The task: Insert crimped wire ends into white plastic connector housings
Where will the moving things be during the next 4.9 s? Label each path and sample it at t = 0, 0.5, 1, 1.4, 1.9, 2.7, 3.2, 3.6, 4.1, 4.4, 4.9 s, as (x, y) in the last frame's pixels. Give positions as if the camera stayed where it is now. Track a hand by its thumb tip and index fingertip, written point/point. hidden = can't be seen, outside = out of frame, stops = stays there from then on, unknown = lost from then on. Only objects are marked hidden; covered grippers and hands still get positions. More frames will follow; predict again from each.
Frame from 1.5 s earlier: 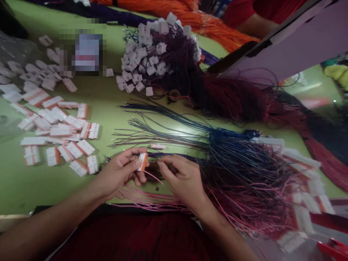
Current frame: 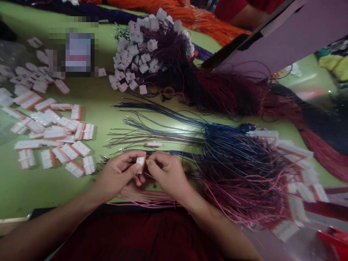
white and orange connector housing with pink wire: (141, 165) (138, 160) (138, 159) (138, 158) (139, 158) (139, 150) (143, 156) (145, 156) (147, 158) (146, 159) (139, 152)
grey crimped wire: hidden hidden (173, 133) (154, 142) (167, 148) (178, 138) (156, 154) (157, 156) (158, 159) (153, 158) hidden
left hand: (144, 164)/(145, 155) (140, 158)/(141, 151) (142, 157)/(142, 149) (142, 156)/(142, 148) (141, 157)/(144, 144) (139, 148)/(139, 134) (146, 152)/(148, 145) (145, 154)/(148, 146) (147, 156)/(150, 148) (150, 157)/(150, 149) (143, 152)/(143, 143)
right hand: (149, 161)/(149, 173) (176, 127)/(173, 129) (181, 134)/(177, 138) (158, 146)/(152, 148) (174, 152)/(169, 154) (186, 141)/(183, 142) (160, 155)/(156, 160) (163, 157)/(159, 165) (160, 159)/(159, 168) (155, 157)/(154, 168) (164, 133)/(161, 138)

